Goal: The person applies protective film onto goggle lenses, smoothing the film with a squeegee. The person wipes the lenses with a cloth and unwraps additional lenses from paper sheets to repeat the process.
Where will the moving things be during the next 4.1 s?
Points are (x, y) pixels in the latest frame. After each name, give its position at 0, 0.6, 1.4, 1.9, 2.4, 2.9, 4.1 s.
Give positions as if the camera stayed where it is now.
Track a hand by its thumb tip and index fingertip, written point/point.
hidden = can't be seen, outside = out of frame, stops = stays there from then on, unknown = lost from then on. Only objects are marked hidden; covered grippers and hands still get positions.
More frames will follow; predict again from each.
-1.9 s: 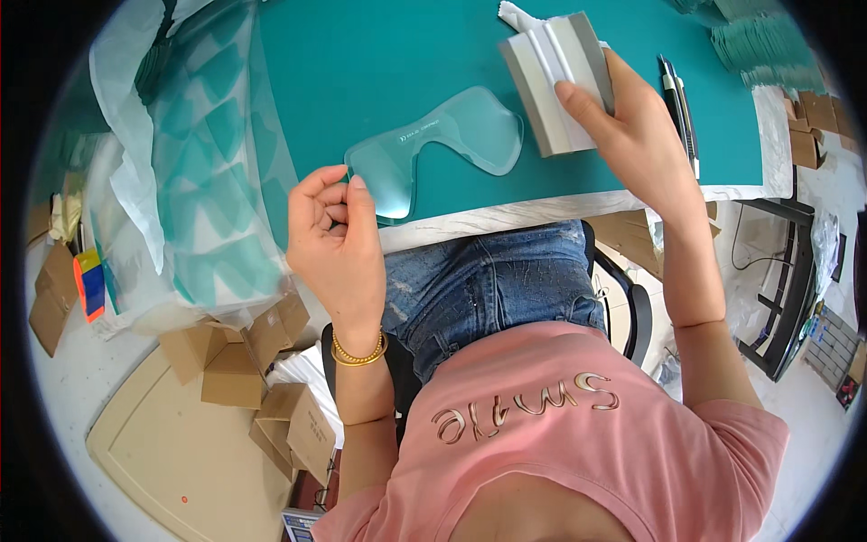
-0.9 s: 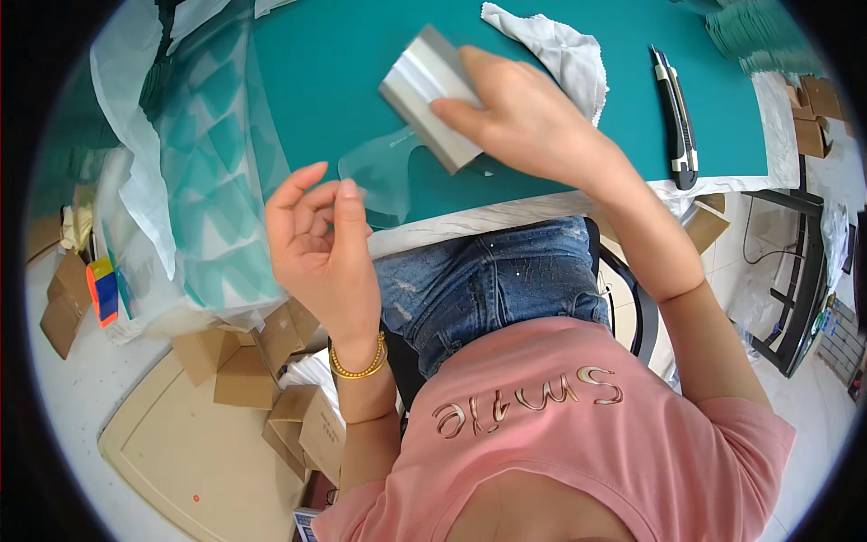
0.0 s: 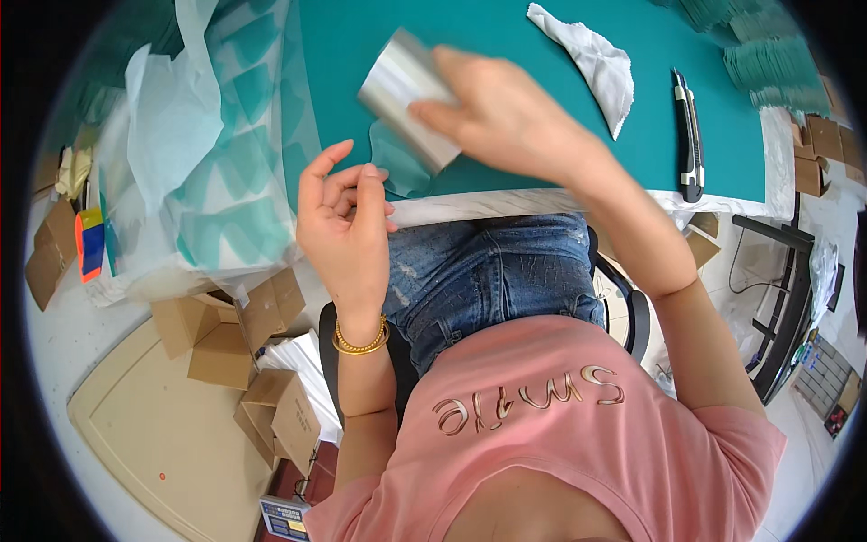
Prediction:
silver squeegee with grey edges: (413, 102) (413, 133) (643, 19) stops
clear goggle lens with film: (397, 156) (397, 156) (407, 141) (456, 64) outside outside outside
large white paper sheet: (173, 108) (173, 108) (173, 108) outside outside outside hidden
left hand: (371, 168)/(350, 147) (346, 170)/(320, 150) outside unknown
right hand: (424, 110)/(445, 95) (428, 139)/(453, 116) (449, 148)/(424, 111) (528, 60)/(516, 25) outside outside unknown

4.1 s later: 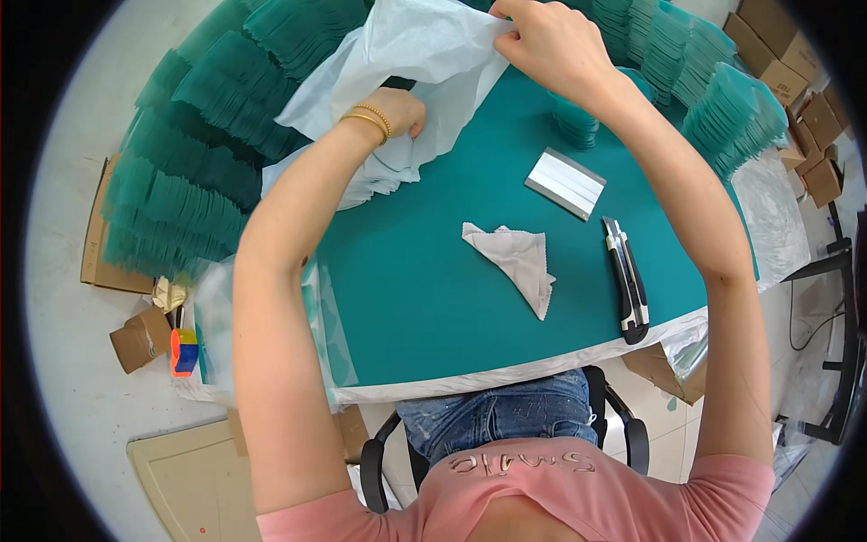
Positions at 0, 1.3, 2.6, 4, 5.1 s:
white wiping cloth: (518, 260) (518, 260) (416, 317) (477, 247) (504, 253)
clear goggle lens: hidden (447, 308) (419, 338) (431, 316) (436, 315)
clear backing sheet of green films: (320, 332) (320, 332) (320, 332) (320, 332) (293, 350)
large white paper sheet: (413, 61) (256, 252) stops
left hand: (408, 131)/(409, 131) (421, 322)/(419, 311) (416, 379)/(424, 363) (413, 374)/(420, 363) (278, 371)/(281, 361)
right hand: (511, 28)/(509, 24) (526, 251)/(513, 234) (431, 333)/(429, 325) (472, 244)/(467, 227) (304, 386)/(286, 370)

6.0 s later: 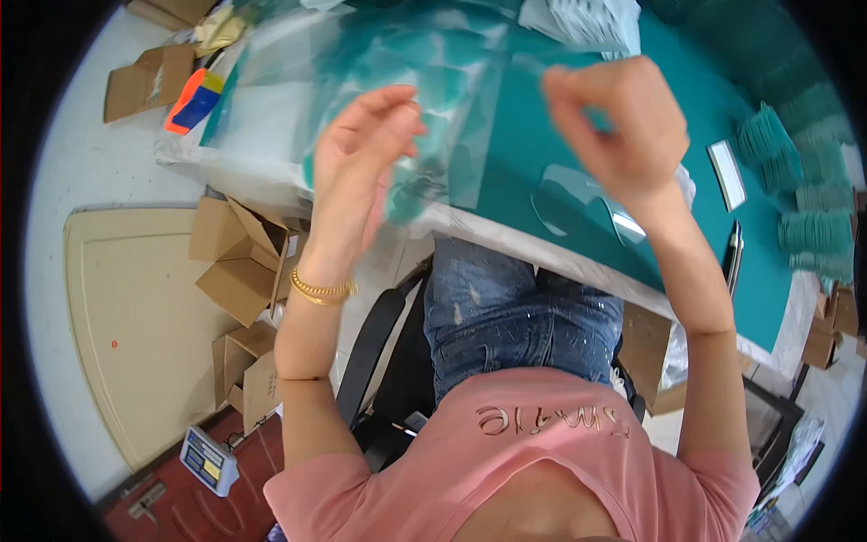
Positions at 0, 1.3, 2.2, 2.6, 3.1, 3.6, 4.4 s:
goggle-shaped protective film: (576, 84) (582, 202) (581, 200) (581, 199) (580, 200) (579, 200) (587, 194)
left hand: (420, 129)/(402, 92) (533, 197)/(527, 164) (539, 187)/(524, 155) stops
right hand: (556, 79)/(565, 66) (650, 225)/(647, 237) (648, 217)/(645, 232) (647, 217)/(644, 231) (647, 220)/(645, 231) (645, 221)/(644, 233) (648, 219)/(653, 226)

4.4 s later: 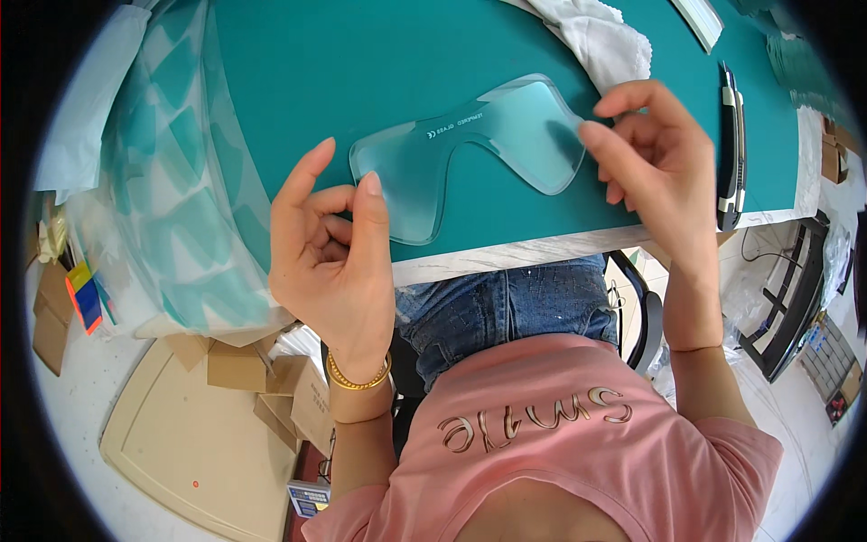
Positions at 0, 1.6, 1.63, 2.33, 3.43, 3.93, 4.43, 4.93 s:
silver squeegee with grey edges: (698, 18) (602, 85) (610, 86) (616, 70) (425, 97) (386, 148) (395, 131) (629, 18)
goggle-shaped protective film: (461, 131) (468, 116) (469, 116) (465, 118) (405, 181) (537, 100) stops
left hand: (371, 180)/(324, 145) (367, 158)/(339, 127) (366, 160)/(338, 128) (363, 170)/(334, 129) (354, 179)/(322, 135) (348, 192)/(319, 154) (316, 194)/(286, 157) (308, 194)/(284, 157)
right hand: (589, 123)/(601, 126) (593, 100)/(629, 78) (604, 98)/(639, 78) (624, 78)/(644, 55) (433, 103)/(474, 71) (396, 158)/(432, 116) (400, 153)/(442, 116) (633, 17)/outside

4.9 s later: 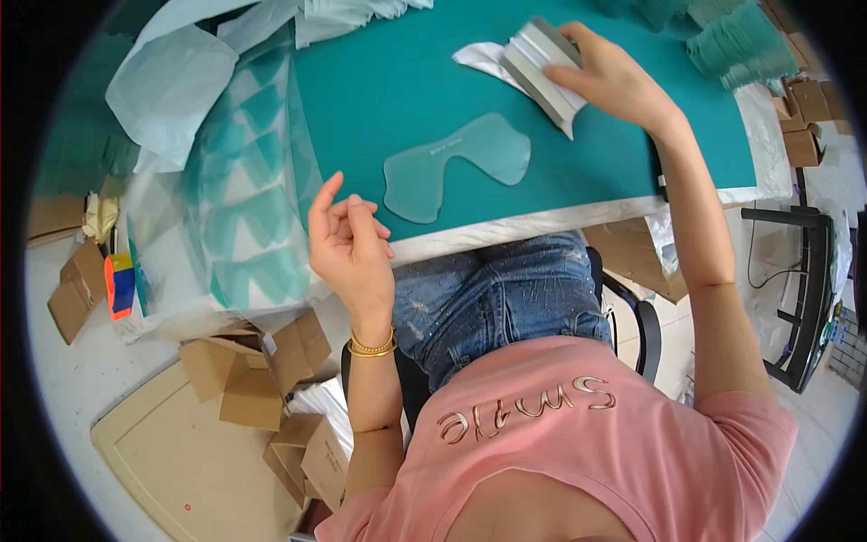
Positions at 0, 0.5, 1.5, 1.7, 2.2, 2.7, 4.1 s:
clear goggle lens: (451, 146) (431, 182) outside stops
goggle-shaped protective film: (451, 146) (431, 182) outside stops
large white paper sheet: (169, 65) (169, 65) (169, 65) outside outside outside outside
left hand: (355, 197)/(341, 174) (359, 205)/(352, 186) (231, 23)/(234, 29) outside outside outside outside
right hand: (548, 68)/(556, 34) (464, 169)/(450, 146) outside outside outside outside outside

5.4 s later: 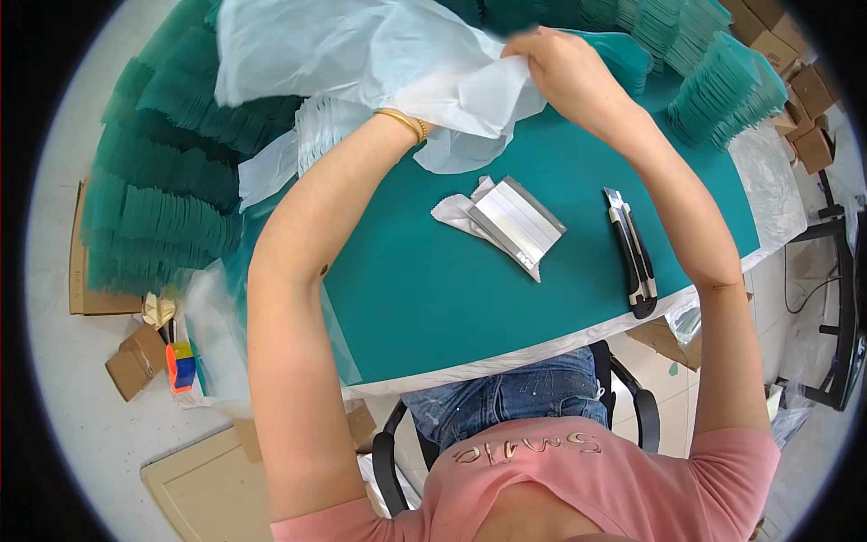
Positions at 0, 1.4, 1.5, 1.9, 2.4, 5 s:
clear goggle lens: hidden (352, 157) (366, 225) (417, 308) (408, 306) (426, 308)
large white paper sheet: (386, 57) (576, 138) (637, 138) (741, 268) hidden hidden
left hand: (485, 96)/(487, 84) (327, 169)/(308, 139) (347, 219)/(331, 193) (400, 318)/(394, 302) (388, 321)/(380, 307) (412, 330)/(402, 306)
right hand: (529, 68)/(506, 52) (563, 103)/(535, 63) (662, 115)/(648, 72) (734, 292)/(746, 276) (656, 322)/(656, 303) (580, 232)/(596, 183)

